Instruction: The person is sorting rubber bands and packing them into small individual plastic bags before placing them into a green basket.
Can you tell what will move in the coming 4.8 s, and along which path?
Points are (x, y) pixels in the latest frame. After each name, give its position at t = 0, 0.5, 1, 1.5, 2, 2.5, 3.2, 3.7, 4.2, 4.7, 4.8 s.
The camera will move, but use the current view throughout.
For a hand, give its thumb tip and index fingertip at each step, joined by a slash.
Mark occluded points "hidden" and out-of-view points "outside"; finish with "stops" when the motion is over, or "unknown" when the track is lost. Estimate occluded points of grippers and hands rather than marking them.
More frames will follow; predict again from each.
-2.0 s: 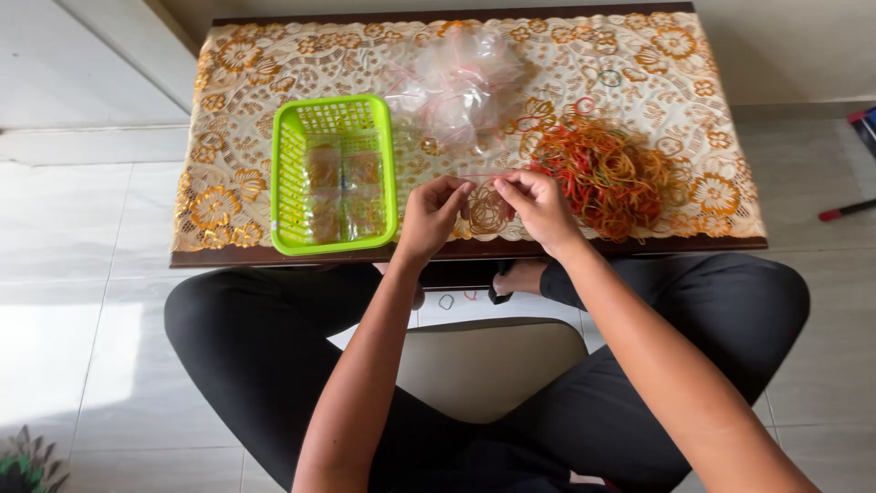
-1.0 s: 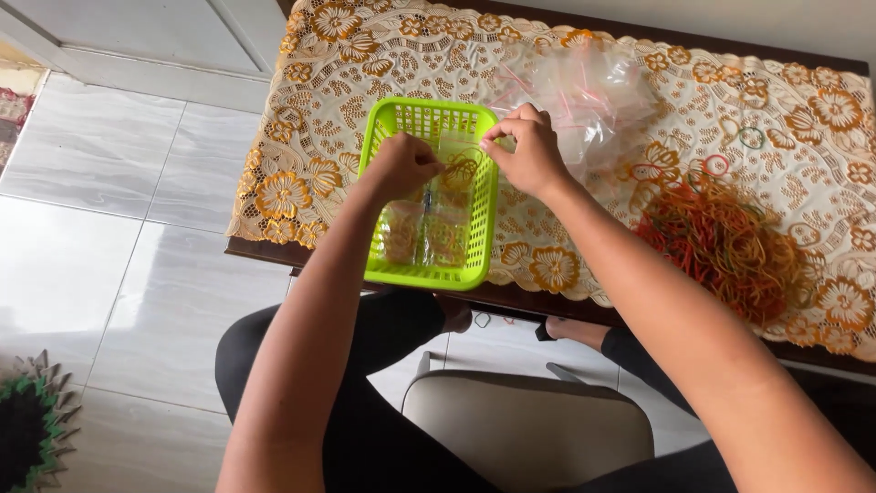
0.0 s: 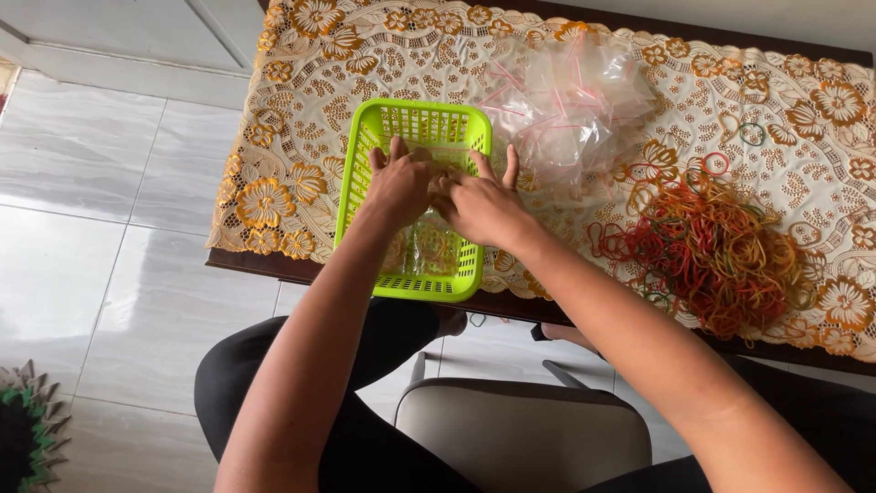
small clear zip bag: hidden hidden hidden (585, 158) (585, 155) (632, 192) (649, 272) (636, 296) (642, 296) (630, 294) (629, 292)
left hand: (436, 201)/(438, 180) (435, 191)/(438, 170) (552, 193)/(556, 176) (564, 167)/(566, 163) (578, 162)/(575, 171) (629, 235)/(602, 238) (633, 281)/(622, 286) (625, 309)/(607, 319) (652, 311)/(623, 296) (612, 292)/(607, 297) (610, 293)/(607, 295)
right hand: (433, 206)/(441, 191) (469, 184)/(469, 181) (595, 157)/(601, 154) (590, 135)/(595, 138) (589, 130)/(592, 134) (660, 170)/(657, 167) (692, 285)/(681, 279) (665, 313)/(652, 308) (663, 291)/(656, 289) (647, 294)/(641, 298) (647, 291)/(643, 293)

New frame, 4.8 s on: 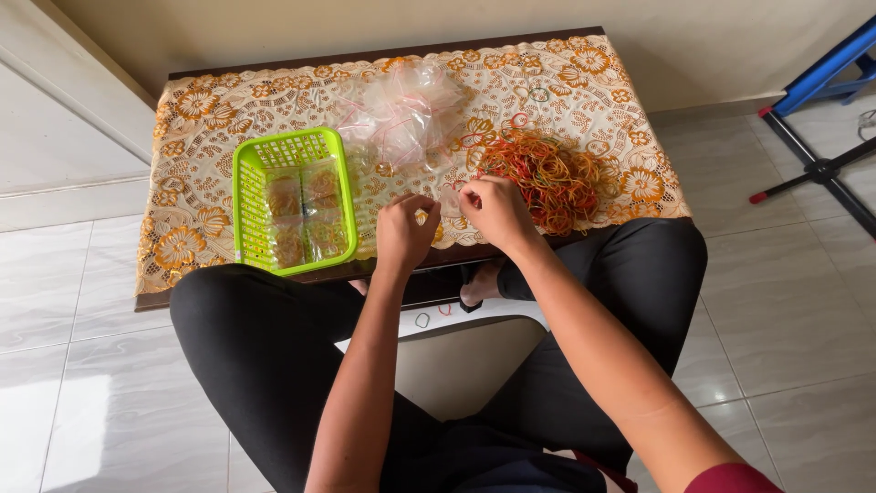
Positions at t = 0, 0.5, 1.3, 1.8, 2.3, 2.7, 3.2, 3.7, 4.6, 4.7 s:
small clear zip bag: (449, 203) (440, 207) (437, 209) (446, 203) (454, 191) (451, 194) (441, 206) (446, 216) (436, 215) (436, 215)
left hand: (436, 207)/(436, 210) (451, 228)/(441, 181) (451, 228)/(442, 183) (428, 202)/(422, 205) (433, 210)/(428, 215) (410, 189)/(411, 194) (447, 223)/(440, 186) (465, 234)/(449, 193) (460, 225)/(442, 195) (463, 223)/(444, 192)
right hand: (459, 197)/(459, 201) (450, 206)/(452, 199) (448, 214)/(451, 205) (464, 210)/(461, 201) (469, 194)/(471, 189) (464, 203)/(466, 197) (452, 221)/(456, 213) (452, 205)/(459, 211) (474, 197)/(480, 208) (486, 195)/(489, 206)

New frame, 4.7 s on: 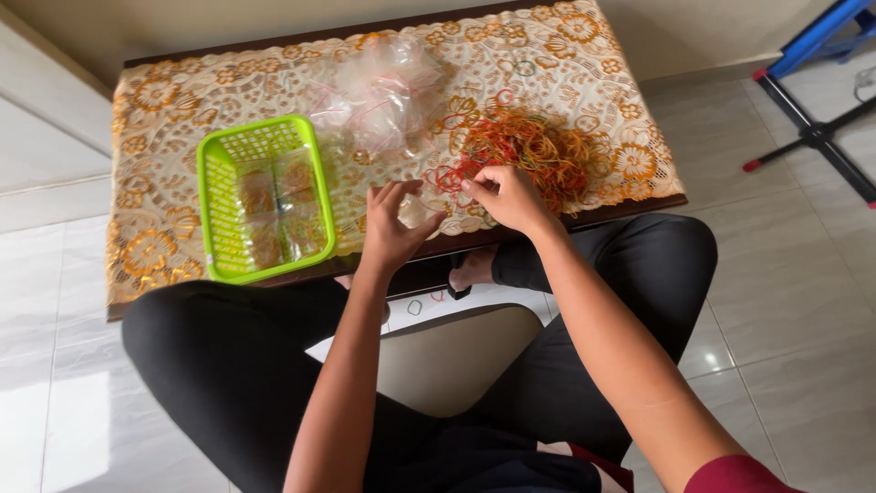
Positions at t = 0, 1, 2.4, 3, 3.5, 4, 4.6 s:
small clear zip bag: (416, 208) (483, 111) (491, 104) (477, 103) (447, 142) (425, 169) (419, 178)
pile of colorful rubber bands: (524, 159) (524, 159) (524, 159) (513, 154) (510, 155) (507, 168) (500, 168)
left hand: (445, 216)/(423, 184) (505, 110)/(487, 97) (507, 94)/(497, 95) (488, 92)/(481, 96) (455, 133)/(446, 130) (435, 164)/(424, 159) (432, 177)/(418, 169)
right hand: (468, 184)/(472, 195) (558, 114)/(576, 105) (516, 128)/(514, 111) (503, 126)/(504, 108) (475, 158)/(468, 142) (457, 185)/(442, 177) (447, 202)/(436, 187)

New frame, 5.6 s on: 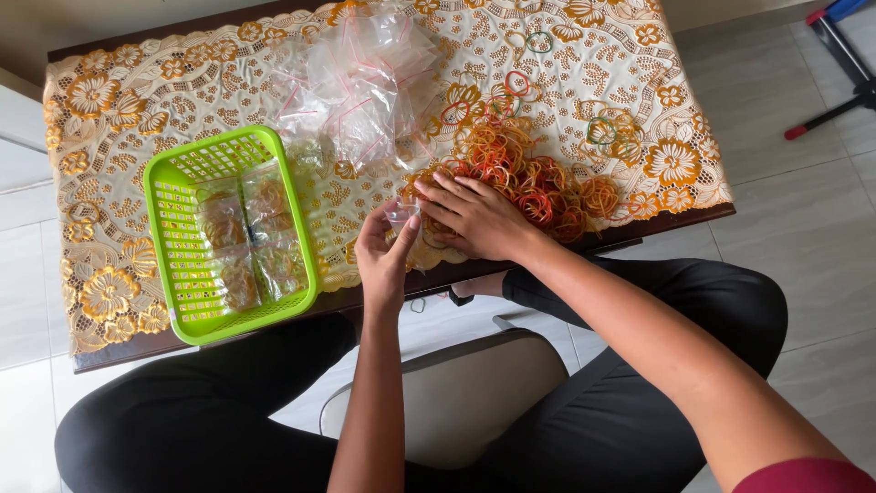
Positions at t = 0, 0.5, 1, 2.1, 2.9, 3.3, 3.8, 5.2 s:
small clear zip bag: (401, 216) (400, 217) (396, 218) (400, 219) (399, 224) (395, 225) (398, 239) (391, 246)
yellow rubber band: hidden hidden hidden hidden (452, 175) (442, 186) (413, 226) hidden
left hand: (421, 221)/(399, 200) (421, 222)/(396, 198) (416, 222)/(391, 199) (427, 225)/(393, 199) (430, 229)/(387, 195) (426, 237)/(383, 199) (436, 250)/(387, 207) (425, 257)/(377, 219)
right hand: (431, 237)/(419, 205) (431, 253)/(416, 207) (428, 244)/(409, 202) (457, 191)/(454, 177) (458, 171)/(458, 173) (453, 180)/(454, 182) (421, 222)/(422, 227) (439, 197)/(442, 200)

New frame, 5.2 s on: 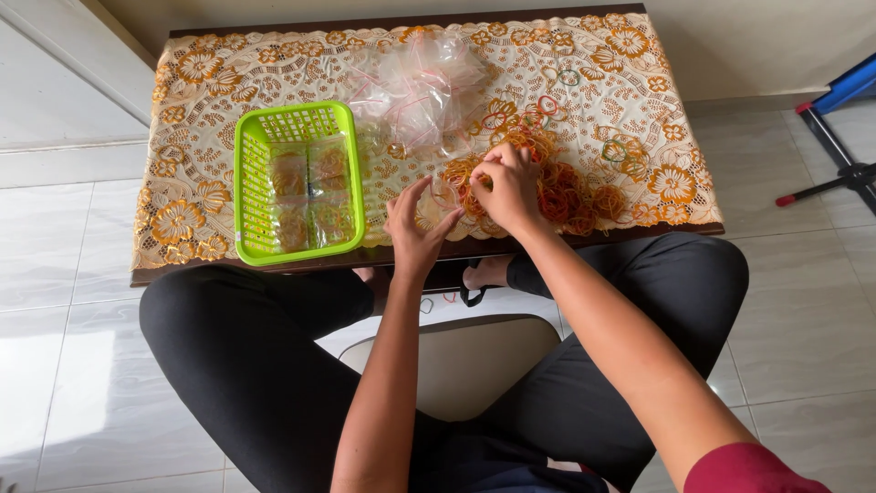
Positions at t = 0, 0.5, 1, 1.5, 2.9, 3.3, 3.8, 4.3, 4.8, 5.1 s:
yellow rubber band: (474, 183) (478, 163) (462, 193) (461, 201) hidden hidden hidden hidden hidden hidden
yellow rubber band: hidden hidden hidden hidden (487, 200) (486, 184) (474, 189) (468, 198) hidden hidden
left hand: (465, 211)/(429, 177) (465, 209)/(430, 177) (466, 217)/(439, 178) (474, 222)/(448, 180) (461, 208)/(420, 174) (463, 210)/(424, 176) (471, 215)/(438, 180) (477, 217)/(446, 179) (469, 212)/(433, 177) (467, 210)/(430, 177)
right hand: (477, 178)/(479, 181) (486, 157)/(489, 153) (477, 190)/(476, 187) (476, 202)/(476, 199) (481, 194)/(492, 195) (494, 174)/(499, 174) (487, 185)/(491, 185) (479, 196)/(483, 193) (495, 186)/(493, 185) (490, 196)/(497, 197)

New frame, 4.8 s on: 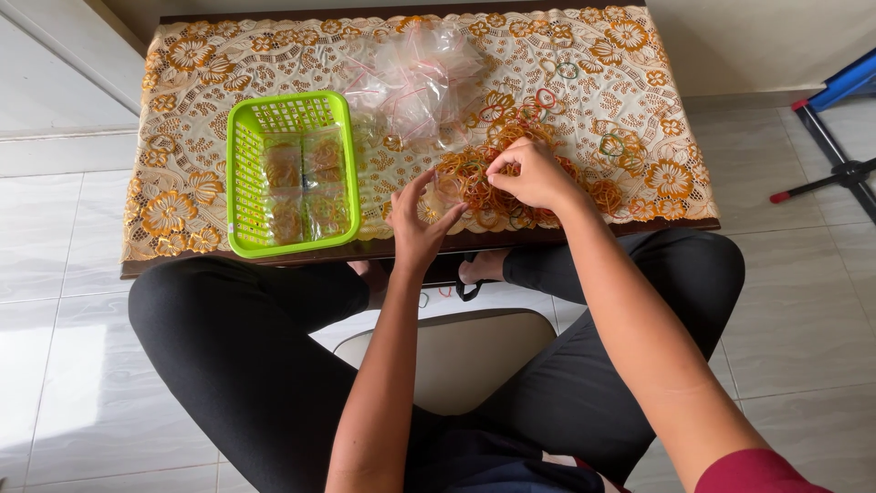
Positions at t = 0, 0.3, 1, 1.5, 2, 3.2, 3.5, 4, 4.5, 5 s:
yellow rubber band: hidden hidden hidden hidden hidden (519, 159) (520, 163) (502, 165) (480, 185) (472, 191)
right hand: (494, 180)/(491, 178) (488, 190)/(496, 191) (500, 167)/(506, 162) (515, 161)/(520, 158) (522, 158)/(527, 157) (524, 156)/(527, 158) (526, 156)/(528, 157) (506, 159)/(510, 162) (484, 178)/(490, 178) (478, 185)/(485, 183)

